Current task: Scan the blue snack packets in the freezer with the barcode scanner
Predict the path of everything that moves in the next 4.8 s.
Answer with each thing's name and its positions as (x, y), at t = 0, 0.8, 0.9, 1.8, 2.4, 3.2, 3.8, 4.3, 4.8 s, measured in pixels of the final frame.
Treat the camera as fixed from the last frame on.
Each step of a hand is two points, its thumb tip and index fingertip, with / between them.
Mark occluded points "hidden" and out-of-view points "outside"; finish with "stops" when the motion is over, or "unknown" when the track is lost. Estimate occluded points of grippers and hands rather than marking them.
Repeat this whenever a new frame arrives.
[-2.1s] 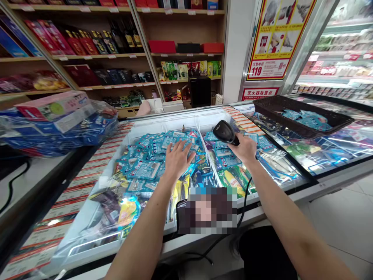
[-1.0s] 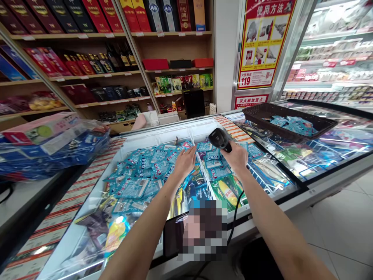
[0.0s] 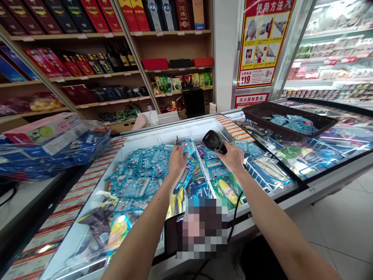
black barcode scanner: (214, 142) (202, 157) (201, 158) (201, 159) (209, 147) (220, 140) (223, 137) (222, 137) (216, 141)
blue snack packet: (189, 149) (183, 155) (183, 155) (183, 154) (179, 151) (183, 147) (183, 147) hidden hidden
blue snack packet: hidden hidden hidden hidden hidden hidden hidden (207, 142) (194, 147)
left hand: (187, 153)/(186, 146) (180, 161)/(177, 152) (180, 161)/(178, 153) (181, 161)/(178, 153) (181, 162)/(181, 153) (186, 165)/(189, 162) (197, 152)/(197, 150) (212, 144)/(205, 143) (191, 152)/(189, 148)
right hand: (218, 151)/(222, 145) (209, 163)/(208, 155) (209, 163)/(207, 156) (208, 164)/(207, 156) (215, 155)/(218, 149) (223, 148)/(228, 144) (226, 146)/(231, 142) (224, 145)/(228, 142) (220, 149)/(224, 145)

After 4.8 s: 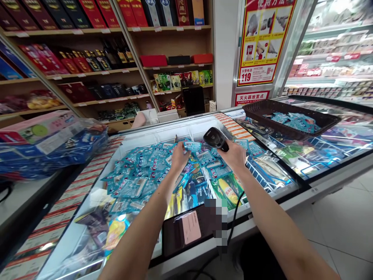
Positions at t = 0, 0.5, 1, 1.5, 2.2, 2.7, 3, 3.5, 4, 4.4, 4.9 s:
black barcode scanner: (216, 139) (206, 148) (202, 154) (201, 156) (200, 156) (199, 158) (200, 158) (213, 142) stops
blue snack packet: (192, 146) (180, 150) (180, 151) (181, 152) (182, 151) (181, 152) (181, 152) (162, 155) (168, 153) stops
left hand: (190, 151)/(187, 146) (175, 158)/(176, 158) (176, 158)/(176, 156) (176, 158)/(176, 154) (176, 159)/(177, 155) (176, 159)/(176, 155) (176, 159)/(176, 155) (160, 160)/(156, 152) (185, 166)/(182, 162) (195, 168)/(196, 159) (197, 166)/(201, 162)
right hand: (219, 148)/(223, 144) (212, 156)/(214, 148) (210, 160)/(208, 152) (209, 161)/(207, 154) (208, 161)/(208, 154) (207, 162)/(205, 156) (207, 163)/(206, 155) (217, 151)/(222, 144) stops

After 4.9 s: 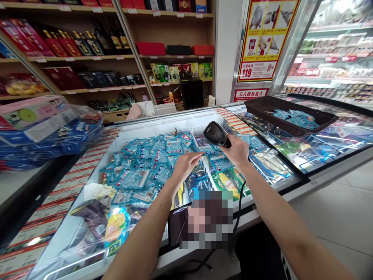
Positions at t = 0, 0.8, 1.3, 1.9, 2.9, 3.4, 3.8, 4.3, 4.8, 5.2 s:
black barcode scanner: (216, 135) (212, 140) (207, 147) (206, 148) (220, 134) stops
blue snack packet: (201, 156) (189, 143) (188, 144) (187, 145) (171, 146) stops
blue snack packet: hidden hidden hidden hidden hidden hidden hidden (206, 161) (205, 164) (193, 156)
left hand: (202, 158)/(205, 154) (186, 150)/(184, 143) (184, 149)/(184, 143) (183, 149)/(183, 143) (167, 149)/(167, 143) (190, 157)/(187, 152) (190, 155)/(193, 150) (204, 165)/(216, 160) (205, 163)/(205, 152) (189, 150)/(187, 147)
right hand: (221, 144)/(224, 137) (219, 148)/(221, 141) (214, 154)/(214, 145) (213, 155)/(213, 146) (224, 143)/(228, 137) stops

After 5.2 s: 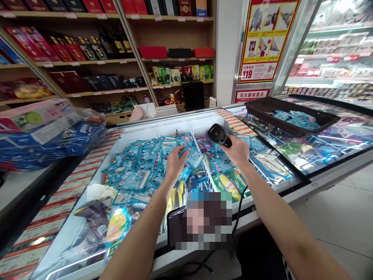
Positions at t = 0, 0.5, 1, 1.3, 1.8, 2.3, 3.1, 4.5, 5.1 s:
black barcode scanner: (219, 135) (210, 142) (207, 147) (206, 148) (205, 149) (212, 141) (216, 139) (234, 134) (226, 141)
blue snack packet: (193, 157) (185, 145) (184, 145) (184, 145) (184, 145) (177, 143) (170, 145) hidden hidden
blue snack packet: hidden hidden hidden hidden hidden hidden hidden (224, 163) (197, 153)
left hand: (189, 151)/(186, 148) (181, 149)/(178, 145) (181, 150)/(177, 146) (181, 150)/(177, 146) (181, 150)/(177, 145) (173, 147)/(168, 141) (175, 154)/(179, 149) (224, 166)/(216, 161) (198, 155)/(192, 148)
right hand: (223, 145)/(227, 139) (216, 150)/(219, 144) (214, 154)/(214, 147) (213, 155)/(213, 147) (212, 156)/(212, 148) (218, 149)/(221, 142) (220, 148)/(224, 141) (238, 144)/(241, 139) (231, 150)/(233, 143)

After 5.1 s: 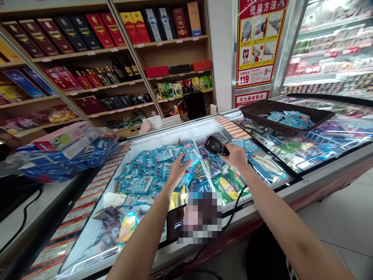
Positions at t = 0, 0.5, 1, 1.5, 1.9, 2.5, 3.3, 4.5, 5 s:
black barcode scanner: (216, 145) (208, 155) (208, 157) (208, 158) (209, 155) (220, 147) (229, 143) (221, 153) (220, 153)
blue snack packet: (192, 159) (190, 157) (190, 157) (191, 158) (191, 157) (182, 158) hidden hidden hidden
blue snack packet: hidden hidden hidden hidden hidden hidden (215, 149) (202, 149) (202, 150)
left hand: (192, 160)/(188, 154) (191, 160)/(188, 154) (192, 161)/(189, 154) (191, 161)/(189, 154) (192, 161)/(189, 154) (187, 161)/(187, 154) (217, 149)/(208, 147) (201, 156)/(198, 145) (201, 156)/(199, 146)
right hand: (222, 153)/(223, 147) (217, 161)/(214, 153) (215, 163)/(214, 157) (216, 163)/(214, 156) (217, 161)/(216, 154) (228, 155)/(228, 148) (234, 151)/(237, 145) (228, 159)/(229, 152) (228, 160)/(227, 153)

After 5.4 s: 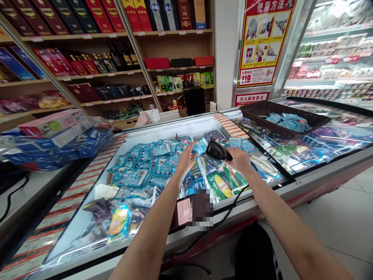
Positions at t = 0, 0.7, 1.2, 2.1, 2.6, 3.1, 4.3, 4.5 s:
black barcode scanner: (217, 152) (218, 150) (218, 152) (224, 144) (226, 142) (225, 143) (218, 150) (218, 150)
blue snack packet: (200, 147) (199, 146) (179, 151) hidden hidden hidden hidden hidden
blue snack packet: hidden hidden hidden hidden (211, 150) (210, 149) (202, 145) (202, 145)
left hand: (198, 153)/(198, 142) (198, 152)/(197, 142) (180, 156)/(175, 145) (183, 155)/(185, 152) (210, 147)/(205, 148) (209, 152)/(204, 145) (196, 145)/(195, 144) (196, 145)/(195, 145)
right hand: (225, 158)/(225, 151) (224, 157)/(225, 151) (225, 158)/(225, 151) (230, 152)/(233, 146) (230, 150)/(233, 145) (230, 151)/(232, 145) (225, 157)/(225, 151) (225, 157)/(225, 150)

